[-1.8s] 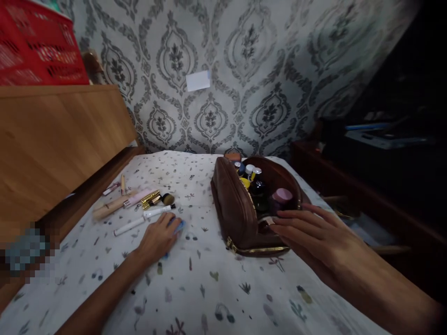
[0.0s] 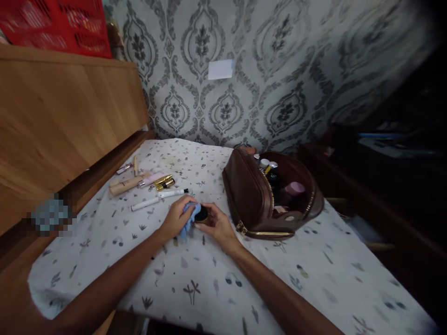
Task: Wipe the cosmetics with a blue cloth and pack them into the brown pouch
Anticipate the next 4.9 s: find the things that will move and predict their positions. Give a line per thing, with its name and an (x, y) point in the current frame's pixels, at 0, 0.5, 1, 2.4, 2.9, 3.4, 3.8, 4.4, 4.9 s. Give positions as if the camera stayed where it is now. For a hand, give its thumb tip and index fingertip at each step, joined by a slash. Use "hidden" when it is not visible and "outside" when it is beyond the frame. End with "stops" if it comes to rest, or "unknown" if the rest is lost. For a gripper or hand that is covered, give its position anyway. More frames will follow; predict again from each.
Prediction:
blue cloth: (189, 220) (195, 217) (194, 221) hidden hidden (186, 236) (200, 235) (236, 213) (239, 214)
round black jar: (201, 214) (207, 212) (205, 220) (199, 217) (203, 217) (205, 218) (222, 217) (275, 210) (281, 187)
left hand: (194, 204)/(198, 206) (199, 211)/(201, 211) (204, 208)/(199, 212) unknown
right hand: (193, 225)/(200, 206) (195, 221)/(205, 211) (191, 232)/(200, 214) (188, 230)/(197, 207) (193, 232)/(200, 206) (202, 229)/(206, 206) (214, 229)/(218, 207) (262, 220)/(267, 195) (276, 193)/(279, 180)

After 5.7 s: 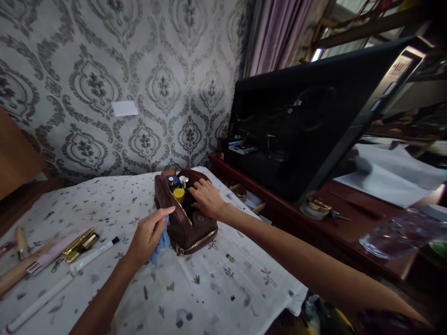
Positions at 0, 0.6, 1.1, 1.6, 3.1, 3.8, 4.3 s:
blue cloth: (161, 244) (162, 241) (168, 235) (168, 237) outside (80, 271) (132, 279)
small bottle with pale yellow cap: hidden hidden hidden hidden hidden (103, 244) (146, 254)
left hand: (165, 217)/(175, 209) (168, 217)/(174, 208) (167, 219)/(175, 208) (169, 218)/(177, 206) outside (101, 249)/(105, 240) (141, 258)/(141, 249)
right hand: (192, 204)/(191, 194) (191, 199)/(192, 200) (208, 230)/(201, 228) (209, 228)/(200, 220) (155, 272)/(144, 276) (140, 271)/(135, 256) (140, 268)/(148, 251)

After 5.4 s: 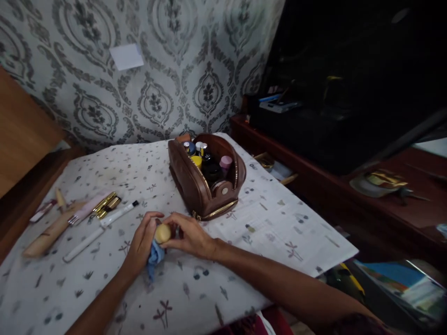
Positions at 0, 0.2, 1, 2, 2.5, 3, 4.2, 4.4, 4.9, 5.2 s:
blue cloth: (155, 256) (153, 262) (187, 246) (190, 199) (190, 198) (188, 197) (119, 213) (102, 220) (104, 216) (129, 216)
small bottle with pale yellow cap: (163, 234) (160, 239) (197, 232) (200, 171) (200, 173) stops
left hand: (155, 221)/(162, 220) (151, 225)/(158, 222) (195, 241)/(199, 217) (194, 200)/(204, 181) (194, 199)/(205, 180) (192, 201)/(204, 181) (117, 217)/(120, 207) (99, 216)/(100, 211) (102, 218)/(103, 210) (123, 222)/(126, 219)
right hand: (156, 253)/(160, 232) (153, 257)/(162, 234) (205, 237)/(200, 227) (208, 173)/(207, 175) (204, 170)/(200, 172) (230, 203)/(224, 206) (215, 221)/(207, 211) (189, 239)/(180, 237) (140, 248)/(134, 253) (141, 247)/(138, 252)

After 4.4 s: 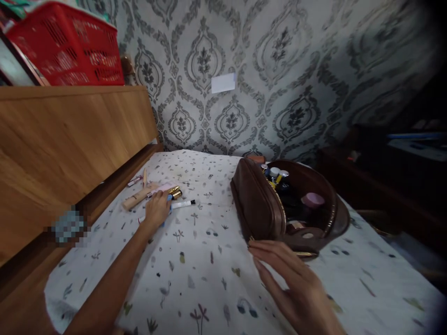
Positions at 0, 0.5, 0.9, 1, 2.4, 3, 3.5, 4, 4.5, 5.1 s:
blue cloth: (169, 202) (171, 200) (188, 208) (185, 210) (195, 235) (191, 243) (188, 242) (195, 238) (221, 245) (270, 231)
small amber bottle with gold cap: (176, 195) (176, 195) (176, 195) (176, 195) hidden (208, 239) (201, 246) (209, 229) (237, 248) (314, 203)
left hand: (169, 199)/(169, 195) (169, 201)/(171, 195) (183, 212)/(185, 210) (181, 208)/(183, 207) (204, 230)/(196, 239) (200, 223)/(198, 229) (200, 224)/(194, 234) (198, 214)/(199, 217) (231, 212)/(230, 217) (259, 231)/(293, 221)
right hand: (259, 261)/(249, 254) (197, 241)/(190, 243) (197, 240)/(192, 243) (197, 240)/(192, 243) (207, 242)/(199, 239) (202, 244)/(196, 234) (192, 254)/(199, 255) (209, 243)/(208, 229) (272, 259)/(261, 243) (335, 202)/(333, 194)

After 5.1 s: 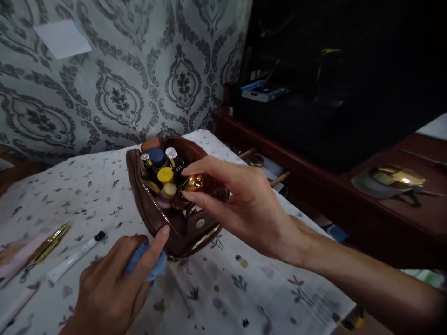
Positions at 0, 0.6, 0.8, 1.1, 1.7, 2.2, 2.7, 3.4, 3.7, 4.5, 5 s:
blue cloth: (147, 262) (146, 257) (145, 260) (145, 260) (147, 258) (147, 258) (147, 260) (147, 261) (147, 259) (147, 258) (140, 273)
small amber bottle with gold cap: (193, 183) (178, 207) (176, 216) (178, 219) (181, 224) hidden hidden (177, 210) hidden hidden hidden
left hand: (144, 261)/(166, 231) (137, 261)/(164, 230) (139, 262)/(164, 231) (137, 261)/(164, 230) (143, 256)/(165, 229) (140, 257)/(164, 229) (138, 259)/(164, 230) (141, 258)/(164, 228) (139, 258)/(164, 229) (137, 260)/(165, 229) (139, 270)/(154, 238)
right hand: (187, 192)/(180, 185) (180, 210)/(185, 220) (177, 216)/(187, 223) (181, 218)/(185, 228) (181, 213)/(190, 227) (180, 219)/(187, 229) (182, 217)/(175, 217) (182, 214)/(179, 214) (184, 211)/(178, 213) (184, 209)/(175, 208) (160, 201)/(162, 216)

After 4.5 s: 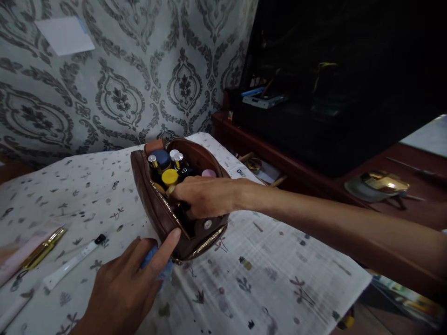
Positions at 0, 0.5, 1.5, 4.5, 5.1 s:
blue cloth: (157, 262) (151, 277) (48, 248) (118, 309) (120, 314)
shiny gold tube: (43, 250) (43, 250) (45, 242) (104, 268) (111, 273)
left hand: (145, 263)/(176, 231) (148, 273)/(165, 240) (45, 254)/(43, 246) (113, 283)/(122, 263) (121, 295)/(114, 254)
right hand: (192, 212)/(182, 210) (173, 204)/(175, 218) outside/(102, 329) (85, 305)/(110, 273) (82, 325)/(106, 293)

